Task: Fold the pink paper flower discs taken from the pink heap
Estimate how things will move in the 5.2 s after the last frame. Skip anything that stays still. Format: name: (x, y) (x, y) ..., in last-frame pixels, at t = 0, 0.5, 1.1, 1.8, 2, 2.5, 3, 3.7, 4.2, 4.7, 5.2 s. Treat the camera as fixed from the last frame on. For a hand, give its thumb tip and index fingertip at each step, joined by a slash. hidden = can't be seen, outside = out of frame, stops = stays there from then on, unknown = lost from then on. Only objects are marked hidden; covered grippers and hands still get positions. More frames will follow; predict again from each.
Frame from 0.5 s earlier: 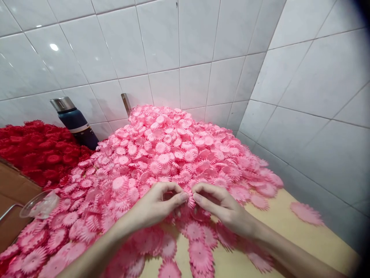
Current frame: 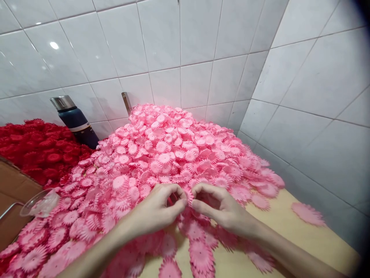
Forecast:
pink paper flower disc stack: (189, 198) (193, 190) (190, 193) (191, 191) (198, 189) (191, 194) (190, 196) (191, 207) (192, 203) stops
left hand: (189, 200)/(189, 209) (156, 171)/(156, 171) (193, 197)/(190, 209) (171, 180)/(169, 192) (159, 170)/(160, 176) (195, 200)/(189, 209) (194, 201)/(191, 211) (195, 200)/(186, 213) (193, 199)/(190, 210) (193, 202)/(191, 213) (196, 201)/(191, 212)
right hand: (191, 200)/(192, 206) (195, 191)/(198, 197) (192, 197)/(192, 203) (194, 194)/(199, 199) (200, 188)/(204, 195) (192, 199)/(194, 204) (193, 202)/(195, 208) (193, 203)/(190, 211) (195, 199)/(195, 208) (193, 198)/(195, 208) (193, 201)/(192, 208)

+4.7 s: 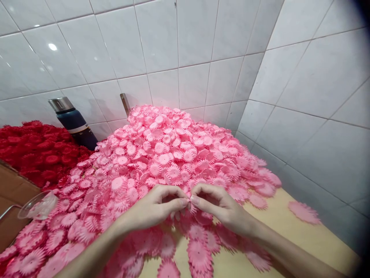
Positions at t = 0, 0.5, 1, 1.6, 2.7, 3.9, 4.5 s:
pink paper flower disc stack: (189, 201) (188, 201) (189, 198) (191, 192) (206, 201) hidden (188, 194)
left hand: (191, 202)/(190, 213) (194, 201)/(190, 213) (193, 204)/(189, 211) (183, 195)/(183, 203) (187, 195)/(174, 213) (165, 171)/(165, 155) (187, 195)/(184, 184)
right hand: (191, 198)/(194, 208) (191, 201)/(190, 209) (191, 197)/(194, 205) (200, 189)/(206, 189) (184, 208)/(183, 207) (198, 182)/(202, 184) (189, 195)/(185, 187)

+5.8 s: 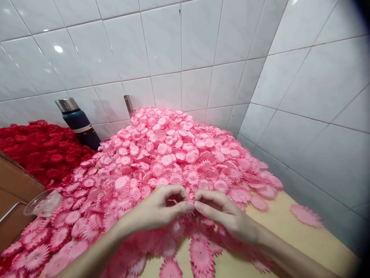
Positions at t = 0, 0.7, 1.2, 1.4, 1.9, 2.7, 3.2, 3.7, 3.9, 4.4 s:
pink paper flower disc stack: (191, 201) (192, 200) (195, 182) (191, 195) (191, 199) (191, 205) (192, 205) (194, 211) (190, 204) (192, 202)
left hand: (197, 208)/(191, 212) (190, 200)/(184, 208) (176, 187)/(167, 190) (197, 203)/(186, 212) (197, 208)/(191, 216) (194, 215)/(193, 221) (190, 214)/(195, 221) (187, 214)/(193, 226) (195, 203)/(185, 219) (196, 203)/(191, 213)
right hand: (195, 206)/(198, 217) (197, 191)/(197, 203) (204, 179)/(204, 190) (195, 192)/(194, 203) (192, 198)/(191, 208) (191, 205)/(191, 210) (193, 202)/(196, 210) (191, 206)/(193, 213) (191, 203)/(189, 210) (192, 200)/(193, 207)

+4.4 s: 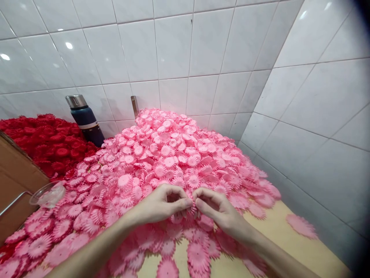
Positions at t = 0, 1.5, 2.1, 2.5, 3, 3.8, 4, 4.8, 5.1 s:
pink paper flower disc stack: (193, 204) (193, 201) (193, 201) (194, 195) (192, 199) (216, 177) (200, 189) (193, 197) (193, 197)
left hand: (197, 204)/(191, 214) (198, 207)/(192, 213) (197, 203)/(193, 212) (183, 199)/(180, 209) (195, 202)/(187, 211) (176, 189)/(168, 199) (180, 189)/(179, 195) (186, 192)/(172, 186) (182, 181)/(173, 179)
right hand: (193, 201)/(193, 208) (195, 198)/(193, 208) (195, 200)/(193, 207) (202, 188)/(204, 198) (192, 200)/(194, 207) (217, 173)/(218, 180) (204, 183)/(205, 191) (197, 192)/(199, 202) (197, 192)/(199, 202)

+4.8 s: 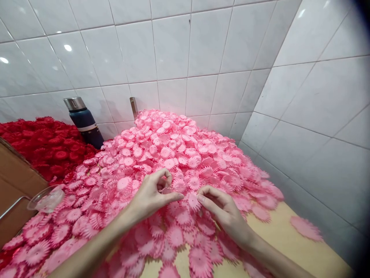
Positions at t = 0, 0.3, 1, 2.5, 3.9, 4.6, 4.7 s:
pink paper flower disc stack: (194, 200) (193, 200) (194, 199) (190, 206) (206, 178) hidden hidden
pink paper flower disc stack: (201, 271) (201, 271) (201, 271) (201, 271) (201, 271) (194, 209) (194, 210)
left hand: (187, 195)/(172, 189) (182, 184)/(173, 181) (187, 205)/(186, 174) (193, 204)/(187, 221) (187, 188)/(178, 200) (194, 197)/(190, 204) (198, 199)/(193, 203)
right hand: (198, 195)/(200, 205) (198, 195)/(200, 205) (199, 195)/(199, 205) (192, 207)/(192, 201) (207, 183)/(205, 180) (196, 209)/(196, 202) (195, 207)/(193, 202)

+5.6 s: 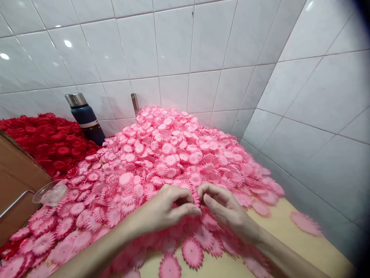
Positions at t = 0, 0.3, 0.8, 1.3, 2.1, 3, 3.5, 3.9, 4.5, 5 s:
pink paper flower disc stack: (196, 198) (196, 199) (195, 201) (195, 197) (194, 198) (193, 200) (195, 202) (193, 202) (192, 200) (196, 210)
left hand: (201, 208)/(191, 217) (200, 211)/(192, 217) (198, 207)/(194, 215) (193, 200)/(189, 214) (200, 213)/(193, 215) (199, 212)/(193, 217) (196, 211)/(195, 220) (186, 213)/(187, 219) (184, 204)/(182, 211) (189, 208)/(185, 219)
right hand: (201, 197)/(199, 203) (197, 210)/(199, 204) (199, 204)/(198, 205) (195, 203)/(199, 206) (194, 218)/(196, 211) (194, 215)/(196, 213) (195, 217)/(196, 213) (193, 221)/(199, 214) (197, 210)/(200, 209) (198, 218)/(201, 217)

